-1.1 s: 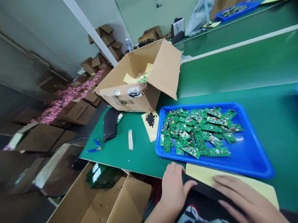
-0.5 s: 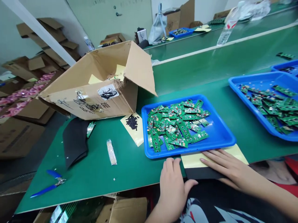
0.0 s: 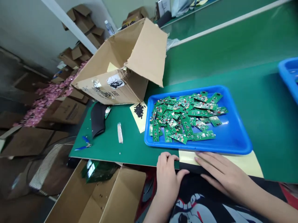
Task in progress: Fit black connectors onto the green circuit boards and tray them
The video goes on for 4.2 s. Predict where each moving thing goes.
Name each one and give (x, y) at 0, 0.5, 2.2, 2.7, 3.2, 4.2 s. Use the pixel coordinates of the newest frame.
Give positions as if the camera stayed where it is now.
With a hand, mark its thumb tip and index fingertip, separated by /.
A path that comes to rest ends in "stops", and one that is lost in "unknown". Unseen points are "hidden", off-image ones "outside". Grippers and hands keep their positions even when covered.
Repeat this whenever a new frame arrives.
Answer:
thin black foam strip: hidden (180, 164) (241, 166) hidden hidden (235, 130)
left hand: (181, 171)/(179, 162) (179, 167)/(177, 162) (200, 182)/(198, 162) (207, 185)/(198, 164) (182, 121)/(182, 119) (229, 130)/(232, 121)
right hand: (202, 171)/(194, 161) (186, 163)/(181, 161) (264, 154)/(254, 157) unknown

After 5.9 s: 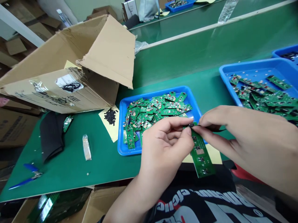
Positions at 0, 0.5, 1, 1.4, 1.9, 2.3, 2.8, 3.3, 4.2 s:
green circuit board: (201, 152) (190, 150) (185, 162) (182, 172) (165, 135) (166, 130) (173, 128) (179, 125) (183, 130)
thin black foam strip: (214, 129) (215, 127) (204, 135) (201, 134) (198, 132) (189, 140) (194, 135) (198, 132) (218, 134)
left hand: (194, 129)/(197, 125) (197, 128)/(188, 115) (214, 155)/(188, 123) (210, 170)/(198, 123) (156, 146)/(174, 121) (182, 133)/(172, 125) (185, 130)/(156, 102) (200, 136)/(181, 117) (219, 160)/(187, 120)
right hand: (201, 129)/(200, 138) (200, 128)/(186, 123) (217, 132)/(191, 138) (214, 152)/(201, 158) (190, 133)/(181, 134) (204, 142)/(184, 140) (204, 139)/(187, 146) (201, 131)/(190, 142) (205, 133)/(195, 147)

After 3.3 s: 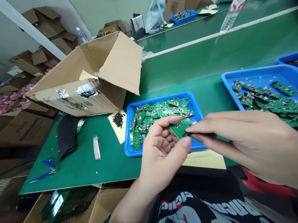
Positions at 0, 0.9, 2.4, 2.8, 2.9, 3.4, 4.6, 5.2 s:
green circuit board: (180, 128) (183, 132) (180, 129) (181, 134) (182, 137) (180, 148) (195, 158) (197, 161)
thin black foam strip: (196, 134) (211, 135) hidden hidden hidden hidden hidden hidden
left hand: (197, 137)/(182, 121) (211, 155)/(186, 124) (183, 150)/(179, 128) (178, 156)/(180, 134) (179, 161)/(180, 135) (178, 151)/(169, 131) (174, 140)/(166, 132) (177, 142)/(172, 128)

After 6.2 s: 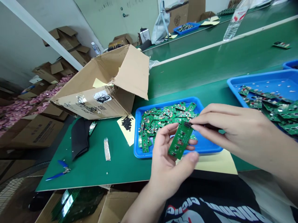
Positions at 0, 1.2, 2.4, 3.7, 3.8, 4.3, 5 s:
green circuit board: (181, 139) (178, 144) (176, 122) (173, 121) (173, 121) (172, 120) (174, 121)
thin black foam strip: (207, 126) hidden hidden hidden hidden hidden (209, 117)
left hand: (195, 150)/(178, 125) (187, 144)/(180, 123) (192, 139)/(188, 133) (193, 137)/(189, 136) (193, 138)/(189, 136) (193, 136)/(188, 136) (190, 140)/(189, 143)
right hand: (195, 123)/(190, 128) (199, 138)/(195, 147) (204, 131)/(199, 140) (197, 132)/(193, 138) (197, 133)/(194, 139) (200, 132)/(195, 141) (207, 111)/(203, 119)

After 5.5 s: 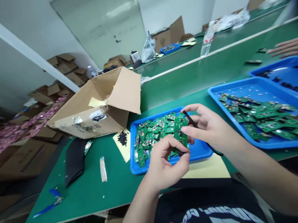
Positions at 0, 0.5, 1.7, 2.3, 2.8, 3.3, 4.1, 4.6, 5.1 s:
green circuit board: (180, 134) (223, 113) hidden hidden hidden hidden hidden hidden hidden
green circuit board: hidden hidden hidden hidden (168, 114) (181, 121) (193, 115) (194, 116) (194, 118)
thin black foam strip: (198, 128) (241, 130) (235, 125) (221, 128) (222, 118) (227, 124) (214, 117) (220, 122) (214, 125)
left hand: (189, 153)/(185, 157) (215, 122)/(218, 115) (177, 124)/(178, 121) (173, 127)/(174, 123) (166, 110)/(174, 118) (187, 125)/(172, 107) (204, 120)/(198, 111) (206, 128)/(205, 119) (207, 133)/(208, 121)
right hand: (180, 131)/(182, 115) (223, 109)/(226, 106) (221, 132)/(217, 123) (216, 127)/(211, 115) (218, 121)/(212, 118) (217, 125)/(210, 127) (210, 120)/(203, 102) (219, 121)/(208, 116) (213, 122)/(207, 129)

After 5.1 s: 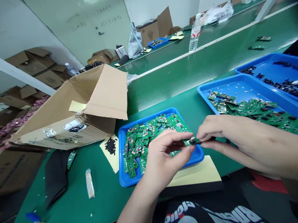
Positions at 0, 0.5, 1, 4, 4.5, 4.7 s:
thin black foam strip: (205, 142) (202, 141) (206, 122) hidden hidden hidden
left hand: (198, 149)/(198, 136) (195, 148)/(195, 138) (190, 147)/(181, 144) unknown
right hand: (204, 139)/(197, 145) (199, 142)/(197, 147) (209, 122)/(192, 119) unknown

